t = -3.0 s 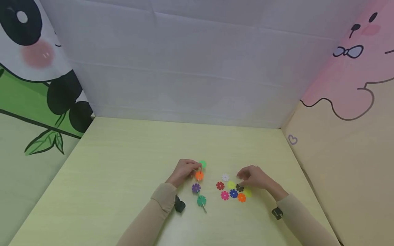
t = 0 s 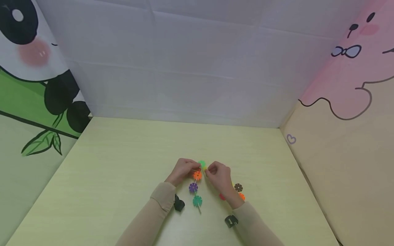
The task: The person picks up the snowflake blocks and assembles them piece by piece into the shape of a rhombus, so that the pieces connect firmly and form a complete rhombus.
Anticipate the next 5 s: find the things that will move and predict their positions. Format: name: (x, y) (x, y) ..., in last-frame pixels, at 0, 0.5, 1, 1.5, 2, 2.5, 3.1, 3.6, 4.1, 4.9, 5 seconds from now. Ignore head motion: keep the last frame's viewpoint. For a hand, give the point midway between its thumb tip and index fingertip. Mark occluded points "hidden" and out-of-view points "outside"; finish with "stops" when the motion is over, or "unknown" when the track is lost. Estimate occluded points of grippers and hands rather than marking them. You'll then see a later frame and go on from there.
right hand: (201, 170) (200, 171) (199, 171) (198, 171) (198, 172) (199, 173) (221, 174) (232, 185) stops

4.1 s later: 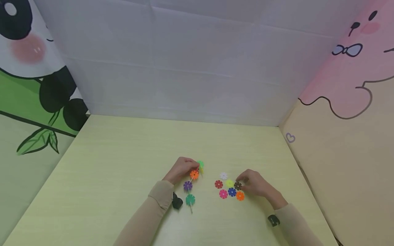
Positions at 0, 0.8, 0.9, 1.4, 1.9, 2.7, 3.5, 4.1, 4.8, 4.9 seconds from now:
dark brown snowflake block: (238, 186) (239, 185) (238, 186) (240, 186) (237, 182) (208, 177) (203, 177) stops
right hand: (232, 185) (232, 186) (232, 186) (234, 186) (232, 181) (203, 176) (199, 176) stops

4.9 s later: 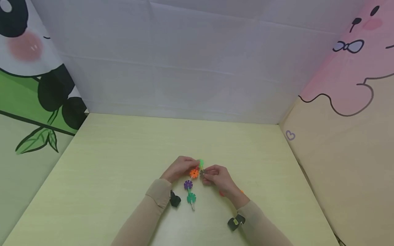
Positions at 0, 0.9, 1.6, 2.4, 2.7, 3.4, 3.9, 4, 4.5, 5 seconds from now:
yellow snowflake block: (230, 181) (230, 181) (230, 181) (230, 179) (231, 178) (227, 174) (210, 176) (209, 176) stops
right hand: (199, 172) (202, 171) (223, 170) (223, 179) (224, 178) (221, 174) (206, 177) (205, 177) stops

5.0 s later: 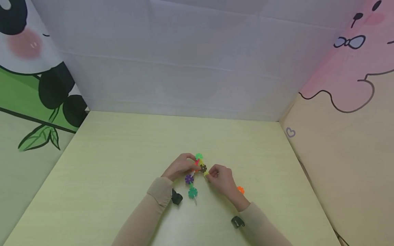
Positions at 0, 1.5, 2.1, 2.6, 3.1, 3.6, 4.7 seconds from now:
chain of multicolored snowflake blocks: (193, 173) (191, 173) (191, 173) (190, 172) (190, 173) (189, 172) (185, 177)
yellow snowflake block: (201, 162) (199, 162) (198, 161) (199, 162) (198, 162) (198, 162) (190, 167)
dark brown snowflake block: (203, 168) (202, 167) (201, 167) (201, 166) (201, 167) (201, 166) (195, 170)
right hand: (202, 175) (199, 175) (198, 174) (198, 174) (197, 174) (197, 173) (193, 174)

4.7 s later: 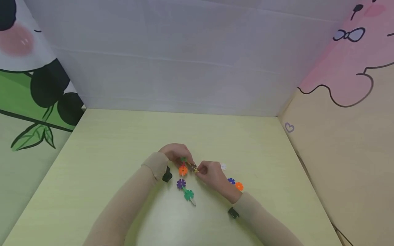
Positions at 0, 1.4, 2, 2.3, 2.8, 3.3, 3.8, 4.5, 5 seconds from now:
yellow snowflake block: (188, 164) (178, 163) stops
dark brown snowflake block: (193, 167) (184, 165) stops
yellow snowflake block: (197, 171) (191, 167) (188, 165) stops
white snowflake block: (223, 167) (223, 167) (222, 166) (220, 165) (206, 164) (197, 166) (195, 165) stops
left hand: (188, 164) (178, 164) (173, 165) (174, 165) stops
right hand: (191, 172) (216, 166) (216, 166) (215, 163) (201, 162) (193, 164) stops

